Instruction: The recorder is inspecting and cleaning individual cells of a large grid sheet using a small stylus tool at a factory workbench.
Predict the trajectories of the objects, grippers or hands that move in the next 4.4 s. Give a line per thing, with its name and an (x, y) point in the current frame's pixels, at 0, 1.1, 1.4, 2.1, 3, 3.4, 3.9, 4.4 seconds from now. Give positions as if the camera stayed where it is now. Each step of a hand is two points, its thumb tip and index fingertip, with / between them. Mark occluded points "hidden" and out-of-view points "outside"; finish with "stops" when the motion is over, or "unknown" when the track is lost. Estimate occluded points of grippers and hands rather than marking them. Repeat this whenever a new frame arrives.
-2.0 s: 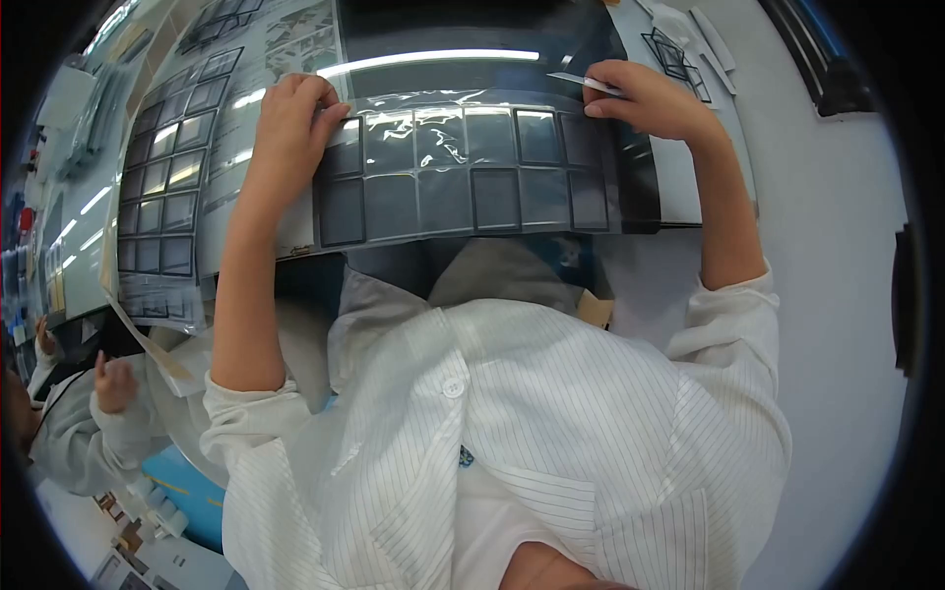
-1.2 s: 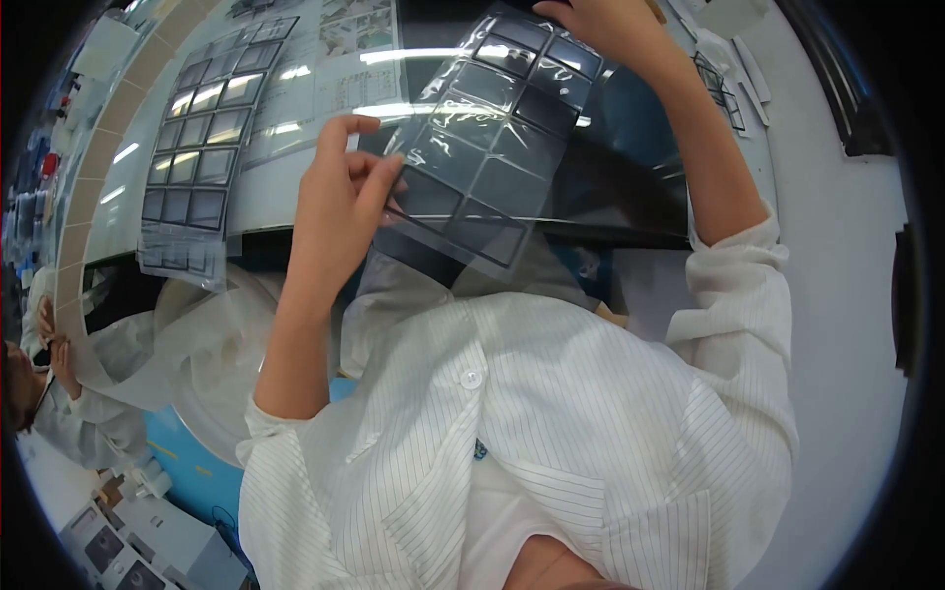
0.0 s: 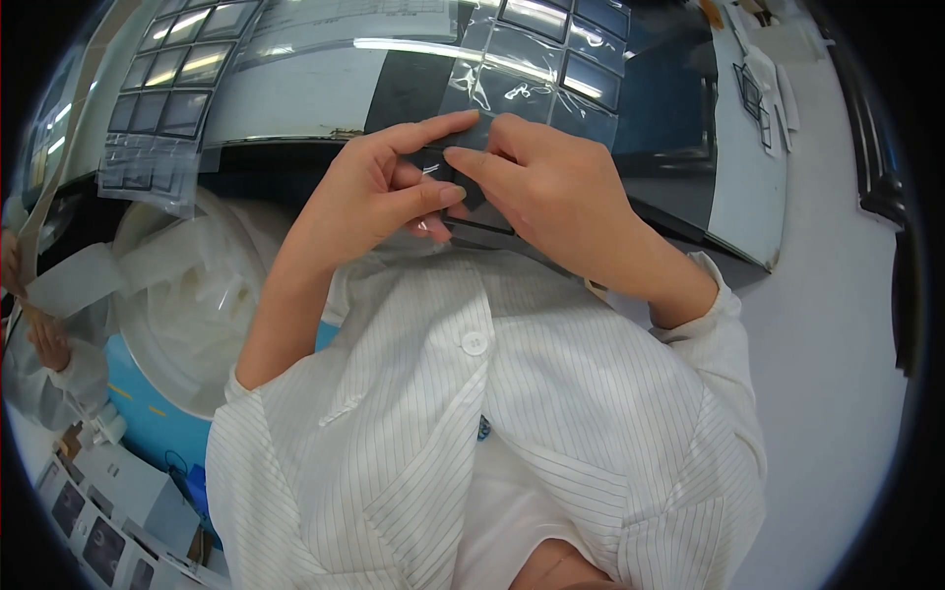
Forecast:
small craft knife with white-wrapped handle: hidden hidden hidden outside (596, 3) (601, 115) hidden hidden
narrow clear sheet with black frames: (539, 81) (539, 44) (539, 44) (535, 66) (549, 92) (529, 101) (534, 96) (528, 106)
clear strip with two adjoining black frames: (472, 199) outside outside hidden hidden hidden hidden hidden
clear three-cell strip with two black frames: (594, 52) (605, 24) (601, 31) (593, 46) (598, 97) (576, 109) stops
left hand: (455, 196)/(470, 125) outside/(345, 14) (371, 8)/(357, 31) (538, 219)/(536, 229) (461, 189)/(439, 157) (460, 198)/(446, 114) (458, 184)/(455, 112) (462, 184)/(456, 115)
right hand: (493, 180)/(460, 159) outside unknown

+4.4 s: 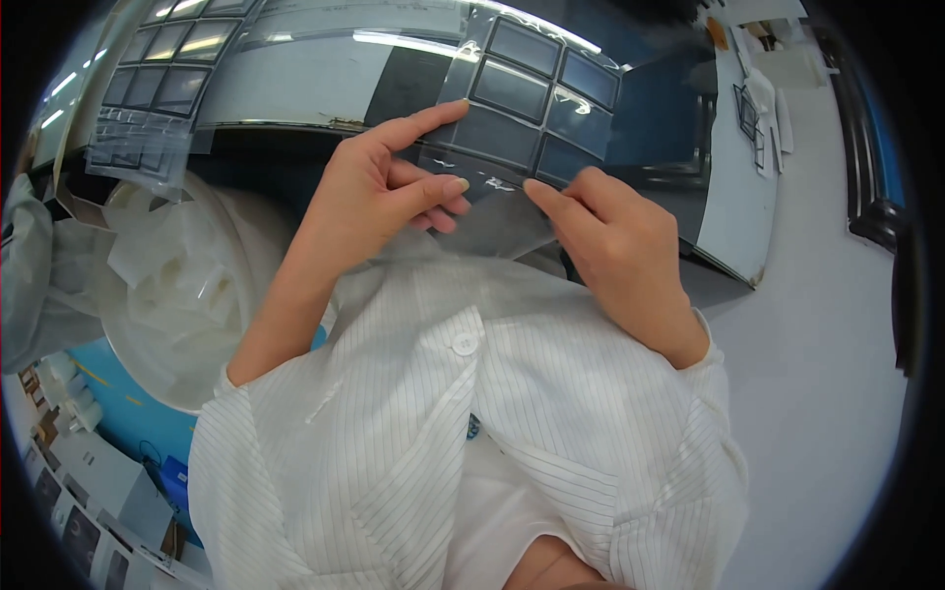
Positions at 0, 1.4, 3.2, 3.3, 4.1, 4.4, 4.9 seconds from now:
small craft knife with white-wrapped handle: hidden (644, 162) hidden hidden hidden hidden (679, 215)
narrow clear sheet with black frames: (529, 111) (515, 131) (498, 146) (498, 146) (529, 166) (532, 170) (545, 141)
clear three-cell strip with two black frames: (577, 121) (541, 171) (513, 218) (513, 218) (521, 217) (522, 217) (503, 219)
left hand: (457, 185)/(456, 115) (476, 177)/(469, 179) (477, 186)/(472, 114) (476, 186)/(471, 113) (475, 186)/(470, 113) (475, 187)/(470, 111) (473, 197)/(477, 118)
right hand: (569, 223)/(544, 192) (626, 169)/(639, 168) (521, 167)/(497, 147) (523, 167)/(502, 148) (580, 194)/(566, 178) (606, 199)/(594, 184) (692, 211)/(687, 195)

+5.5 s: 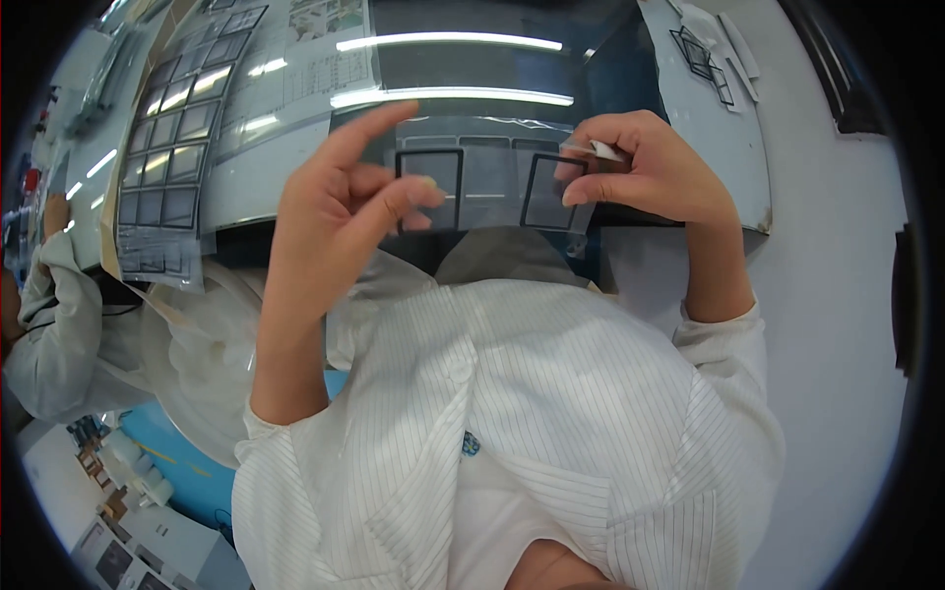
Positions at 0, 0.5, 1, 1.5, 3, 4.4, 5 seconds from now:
small craft knife with white-wrapped handle: (600, 149) (571, 85) (594, 116) outside (505, 20) (635, 66) (642, 70)
narrow clear sheet with black frames: (495, 177) (495, 177) (488, 161) outside hidden hidden hidden
clear three-cell strip with two black frames: (492, 189) (482, 163) (497, 168) outside hidden hidden hidden
large clear sheet with black frame grid: (177, 133) (177, 133) (177, 133) (177, 133) (162, 154) (487, 137) (499, 133)
left hand: (423, 198)/(410, 118) (406, 124)/(394, 88) (438, 123)/(426, 104) (340, 82)/(337, 121) (230, 40)/(217, 37) (332, 193)/(340, 246) (533, 51)/(520, 0)
right hand: (577, 213)/(580, 181) (556, 117)/(579, 109) (561, 151)/(565, 138) outside (482, 35)/(496, 38) (611, 59)/(605, 82) (613, 70)/(606, 76)

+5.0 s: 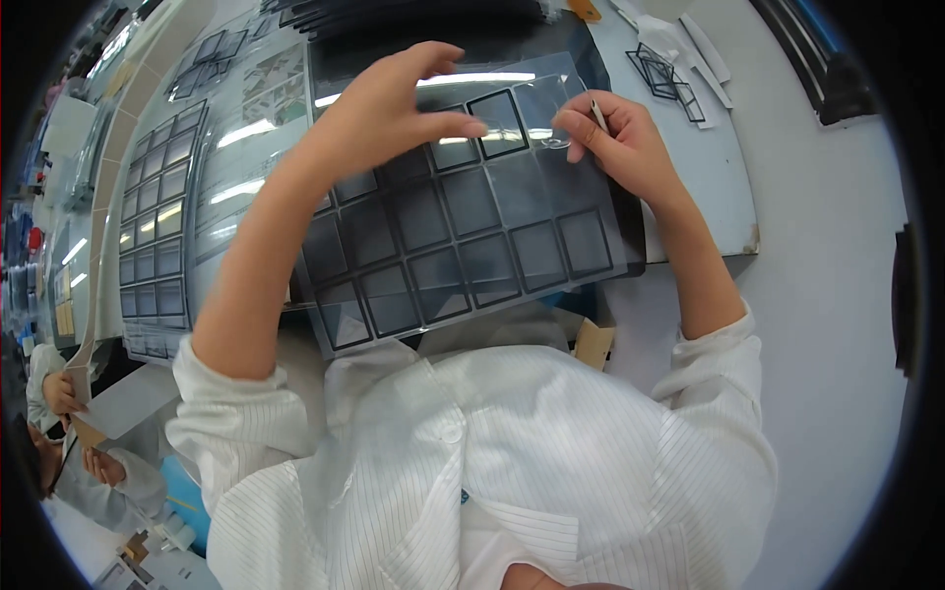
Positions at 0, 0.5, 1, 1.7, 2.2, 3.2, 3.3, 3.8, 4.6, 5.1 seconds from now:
small craft knife with white-wrapped handle: (598, 115) (610, 116) (605, 109) (605, 111) (610, 101) (604, 101) (603, 104) (610, 99) (576, 132) (564, 139)
large clear sheet with black frame grid: (450, 214) (461, 215) (467, 229) (470, 233) (468, 236) (497, 240) (504, 244) (510, 250) (496, 250) (497, 253)
thin black rectangular frame: (498, 124) (507, 132) (511, 143) (512, 147) (515, 157) (543, 145) (546, 149) (550, 150) (546, 145) (566, 154)
thin black rectangular frame: hidden hidden hidden hidden hidden (444, 189) (449, 194) (453, 203) (455, 199) (457, 207)
left hand: (474, 121)/(458, 63) (510, 105)/(487, 119) (523, 134)/(485, 137) (513, 121)/(489, 142) (516, 114)/(494, 149) (515, 150)/(512, 142) (524, 149)/(531, 141) (527, 158)/(541, 156) (519, 152)/(524, 153) (515, 163)/(519, 158)
right hand: (565, 121)/(561, 127) (575, 117)/(571, 135) (564, 122)/(555, 137) (563, 126)/(555, 140) (579, 112)/(578, 139) (576, 105)/(581, 127) (569, 114)/(578, 133) (570, 113)/(583, 133) (544, 163)/(552, 120) (534, 170)/(540, 146)

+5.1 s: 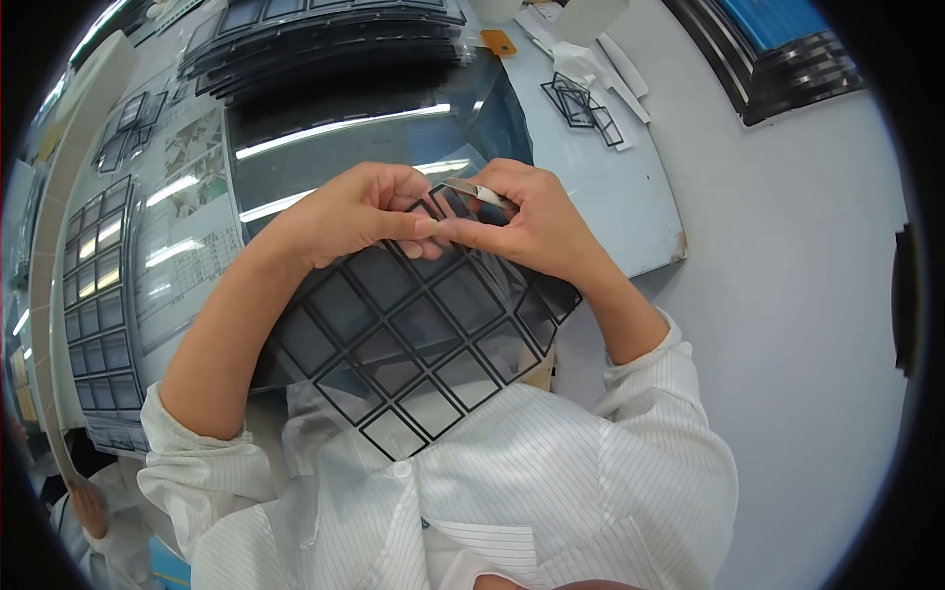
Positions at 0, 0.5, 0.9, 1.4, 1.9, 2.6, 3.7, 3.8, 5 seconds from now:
small craft knife with white-wrapped handle: (481, 192) (587, 120) (572, 89) (531, 120) (534, 131) (527, 147) (551, 146) stops
thin black rectangular frame: (484, 206) (542, 135) (572, 100) hidden hidden hidden hidden hidden hidden
thin black rectangular frame: (384, 276) (377, 273) (378, 266) (400, 248) (398, 244) (397, 244) (416, 248) stops
left hand: (435, 224)/(438, 217) (428, 221)/(440, 211) (429, 220)/(437, 209) (372, 246)/(369, 226) (349, 236)/(335, 235) (262, 376)/(259, 408) (315, 390)/(353, 423) stops
right hand: (454, 228)/(458, 201) (555, 127)/(555, 134) (530, 101)/(533, 93) (493, 141)/(513, 149) (502, 147)/(512, 156) (499, 170)/(509, 176) (511, 170)/(520, 182) stops

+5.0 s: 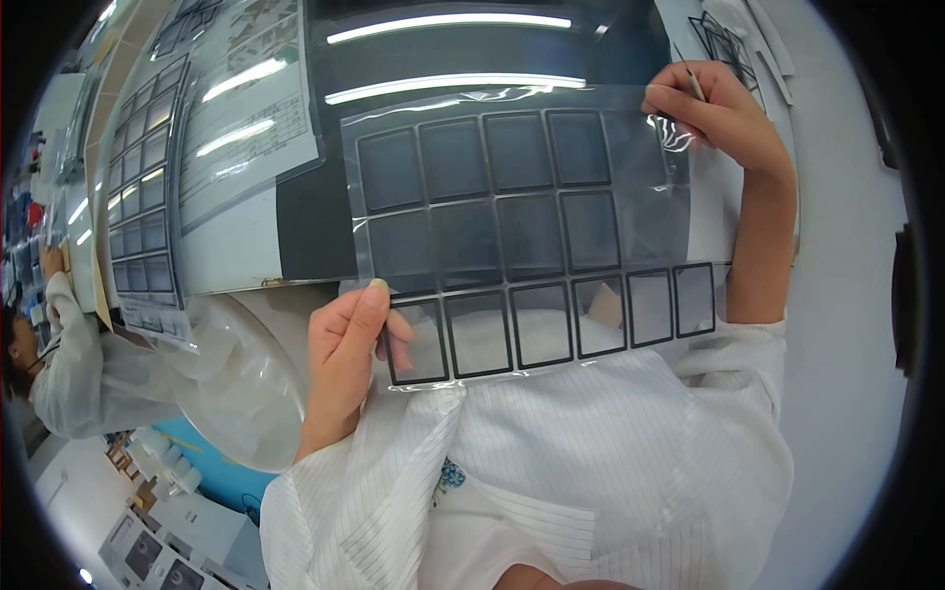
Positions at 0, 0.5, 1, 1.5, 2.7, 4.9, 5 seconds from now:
small craft knife with white-wrapped handle: (694, 83) (685, 78) (677, 76) (697, 79) (735, 68) hidden hidden
large clear sheet with black frame grid: (529, 236) (524, 220) (524, 217) (524, 219) (533, 218) (546, 178) (545, 180)
thin black rectangular frame: (518, 152) (509, 137) (501, 139) (504, 140) (529, 136) (656, 38) (688, 32)
left hand: (371, 285)/(405, 330) (472, 240)/(462, 169) (502, 232)/(521, 166) (488, 66)/(490, 36) (510, 123)/(491, 132) (501, 106)/(533, 100) (502, 106)/(533, 100)
right hand: (651, 94)/(659, 112) (638, 85)/(650, 103) (632, 86)/(647, 104) (643, 83)/(652, 100) (688, 62)/(690, 90) (695, 61)/(681, 70) (720, 48)/(701, 55)

